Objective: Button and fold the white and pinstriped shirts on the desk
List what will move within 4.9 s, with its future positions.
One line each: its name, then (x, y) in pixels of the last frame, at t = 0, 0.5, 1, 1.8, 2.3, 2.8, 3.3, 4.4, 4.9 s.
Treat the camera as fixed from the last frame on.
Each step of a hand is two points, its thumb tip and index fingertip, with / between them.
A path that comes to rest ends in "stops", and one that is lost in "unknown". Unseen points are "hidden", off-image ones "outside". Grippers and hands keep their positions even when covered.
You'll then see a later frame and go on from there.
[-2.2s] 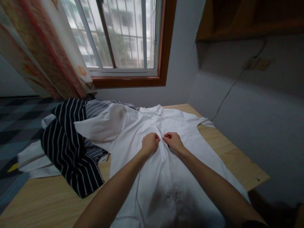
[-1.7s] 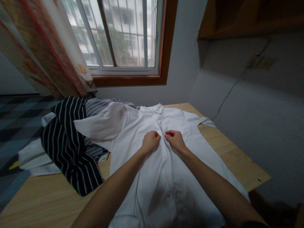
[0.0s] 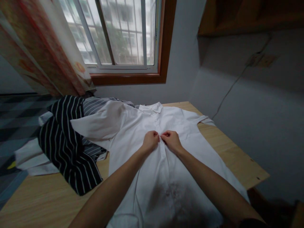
white button-up shirt: (165, 156) (165, 155) (166, 154) (162, 151) (163, 149) (162, 149) (159, 143) (164, 145) (164, 144)
left hand: (158, 137)/(160, 140) (158, 133)/(159, 135) (160, 133)/(162, 137) (155, 132)/(156, 126) (154, 134)/(154, 133) (156, 174)/(155, 154) (150, 159)/(150, 143) (161, 145)/(161, 143) (162, 143)/(161, 147)
right hand: (161, 136)/(161, 137) (162, 135)/(163, 138) (162, 134)/(164, 135) (162, 128)/(163, 123) (169, 179)/(163, 160) (160, 167)/(161, 151) (155, 153)/(156, 141) (168, 143)/(167, 145) (166, 143)/(165, 145)

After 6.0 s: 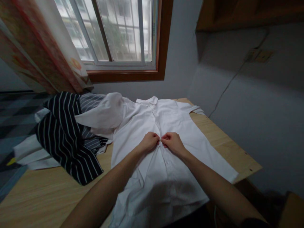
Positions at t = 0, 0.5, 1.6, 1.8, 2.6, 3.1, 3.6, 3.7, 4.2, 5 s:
white button-up shirt: (161, 139) (161, 139) (161, 141) (162, 142) (166, 142) stops
left hand: (159, 138)/(159, 144) (158, 136)/(159, 141) (155, 211)/(159, 187) (152, 187)/(150, 192) (170, 173)/(171, 164) (176, 169)/(173, 165) (173, 161)/(171, 163) (172, 160)/(170, 163) (172, 162)/(172, 167) (173, 163)/(173, 167)
right hand: (161, 140)/(161, 141) (160, 138)/(162, 141) (170, 207)/(164, 181) (176, 187)/(173, 188) (183, 171)/(182, 164) (179, 161)/(182, 166) (180, 160)/(181, 163) (179, 160)/(181, 164) (181, 158)/(181, 159) (176, 162)/(173, 161)

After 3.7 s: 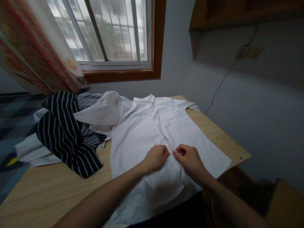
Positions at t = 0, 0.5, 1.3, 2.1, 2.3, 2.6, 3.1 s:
right hand: (174, 152)/(176, 156) (176, 150)/(177, 152) (171, 154)/(169, 154) (171, 155)/(170, 158) (170, 156)/(170, 160) (170, 154)/(172, 159) (172, 148)/(172, 150)

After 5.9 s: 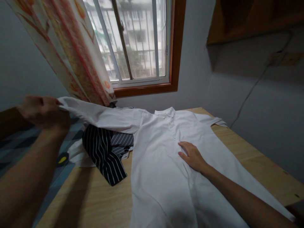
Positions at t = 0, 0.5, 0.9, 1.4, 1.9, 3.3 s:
right hand: (180, 152)/(178, 144) (180, 152)/(178, 145) (180, 152)/(178, 145) (188, 137)/(188, 129) (180, 133)/(181, 130) (205, 132)/(211, 126)

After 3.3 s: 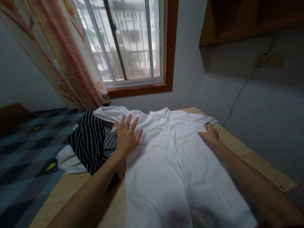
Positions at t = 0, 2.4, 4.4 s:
white button-up shirt: (175, 154) (186, 136) (167, 128)
left hand: (141, 131)/(138, 119) (142, 119)/(146, 115) unknown
right hand: (199, 132)/(205, 126) (223, 110)/(228, 111) (152, 157)/(161, 137)

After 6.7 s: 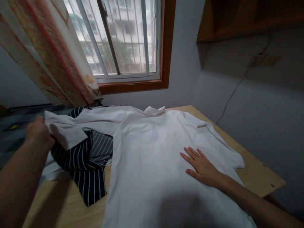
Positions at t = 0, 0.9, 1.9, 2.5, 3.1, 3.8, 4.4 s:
left hand: (45, 115)/(46, 115) (156, 166)/(158, 149) unknown

